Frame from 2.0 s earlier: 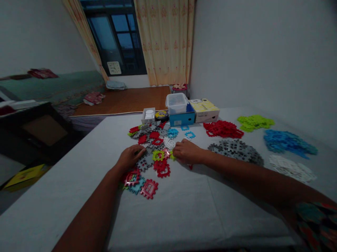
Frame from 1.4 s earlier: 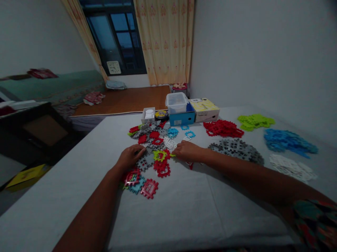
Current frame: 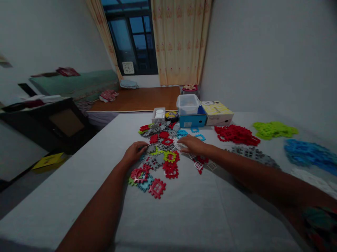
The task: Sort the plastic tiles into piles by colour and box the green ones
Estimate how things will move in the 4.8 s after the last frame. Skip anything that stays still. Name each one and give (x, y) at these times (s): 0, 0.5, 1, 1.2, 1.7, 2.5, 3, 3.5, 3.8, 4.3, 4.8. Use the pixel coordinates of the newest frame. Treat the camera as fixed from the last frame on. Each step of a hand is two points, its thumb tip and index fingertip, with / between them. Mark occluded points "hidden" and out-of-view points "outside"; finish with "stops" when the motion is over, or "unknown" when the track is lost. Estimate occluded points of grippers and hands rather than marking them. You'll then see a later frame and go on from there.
white window tile: (182, 146) (184, 148) (200, 144) (243, 148) (307, 171) hidden hidden hidden hidden hidden hidden
white window tile: hidden hidden (187, 152) (187, 152) (187, 152) (186, 156) (221, 142) (308, 176) hidden hidden hidden
right hand: (182, 151)/(178, 145) (185, 151)/(184, 151) (205, 147)/(203, 151) (247, 148)/(243, 144) (311, 162)/(304, 159) (187, 162)/(185, 160) (220, 144)/(218, 140) (314, 173)/(314, 171) (251, 160)/(245, 155) (181, 141)/(175, 140) (177, 147)/(172, 142)

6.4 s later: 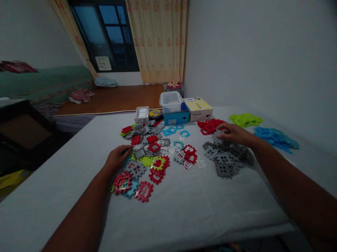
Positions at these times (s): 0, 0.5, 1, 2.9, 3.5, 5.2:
lime green plastic tile: (147, 162) (147, 162) (147, 162) (147, 162) (147, 158) (244, 119)
left hand: (132, 150)/(133, 148) (139, 157)/(140, 149) (127, 153)/(133, 150) (136, 154)/(135, 149) (135, 155)/(136, 150) (134, 152)/(133, 148)
right hand: (217, 136)/(216, 133) (193, 147)/(190, 145) (160, 171)/(159, 167) (194, 129)/(191, 128) (150, 168)/(150, 161) (252, 119)/(250, 119)

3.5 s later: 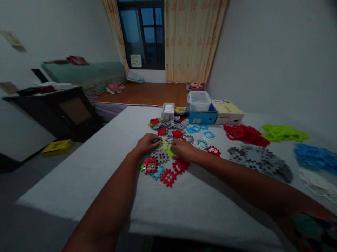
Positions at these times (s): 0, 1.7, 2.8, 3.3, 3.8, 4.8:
lime green plastic tile: (169, 149) (280, 130) hidden hidden hidden hidden
red frame tile: (178, 141) (178, 141) (175, 145) (219, 124) (238, 128) hidden
right hand: (173, 158)/(173, 152) (293, 131)/(291, 131) (178, 147)/(172, 145) (221, 122)/(220, 122) (245, 119)/(245, 120) (181, 133)/(177, 132)

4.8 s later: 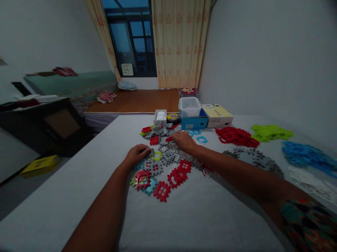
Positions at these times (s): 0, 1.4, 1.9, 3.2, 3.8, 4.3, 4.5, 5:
solid red square tile: (170, 139) (269, 127) stops
pale turquoise frame tile: (196, 149) (196, 149) (196, 148) (318, 150) hidden hidden hidden hidden
blue toothed frame tile: hidden (184, 135) (184, 135) (184, 135) (184, 135) (183, 137) (186, 141) (237, 132)

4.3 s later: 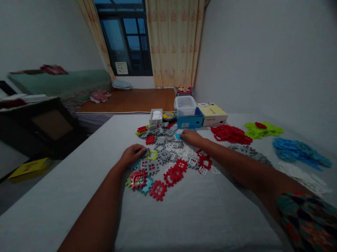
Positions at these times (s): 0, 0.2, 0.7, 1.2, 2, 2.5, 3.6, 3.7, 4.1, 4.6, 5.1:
blue toothed frame tile: (179, 136) (182, 140) (231, 130) (298, 141) hidden hidden hidden hidden hidden hidden hidden
blue square frame tile: (198, 137) (198, 137) (198, 137) (198, 137) (197, 137) (202, 140) (294, 153) hidden hidden hidden hidden
right hand: (184, 139)/(181, 138) (188, 143)/(183, 141) (235, 127)/(233, 124) (304, 140)/(305, 139) (200, 141)/(195, 136) (204, 140)/(203, 138) (294, 159)/(287, 158) (289, 166)/(280, 160) (290, 164)/(282, 160) (200, 146)/(195, 144) (185, 142)/(182, 139)

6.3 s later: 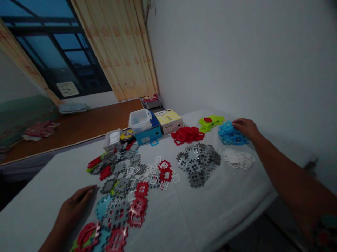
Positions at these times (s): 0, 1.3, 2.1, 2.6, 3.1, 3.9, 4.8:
left hand: (93, 192)/(95, 188) (95, 193)/(99, 190) (96, 192)/(98, 189) (96, 194)/(100, 190) (93, 194)/(99, 190) (99, 157)/(98, 159) (114, 164)/(115, 157)
right hand: (232, 124)/(233, 124) (157, 150)/(153, 147) unknown

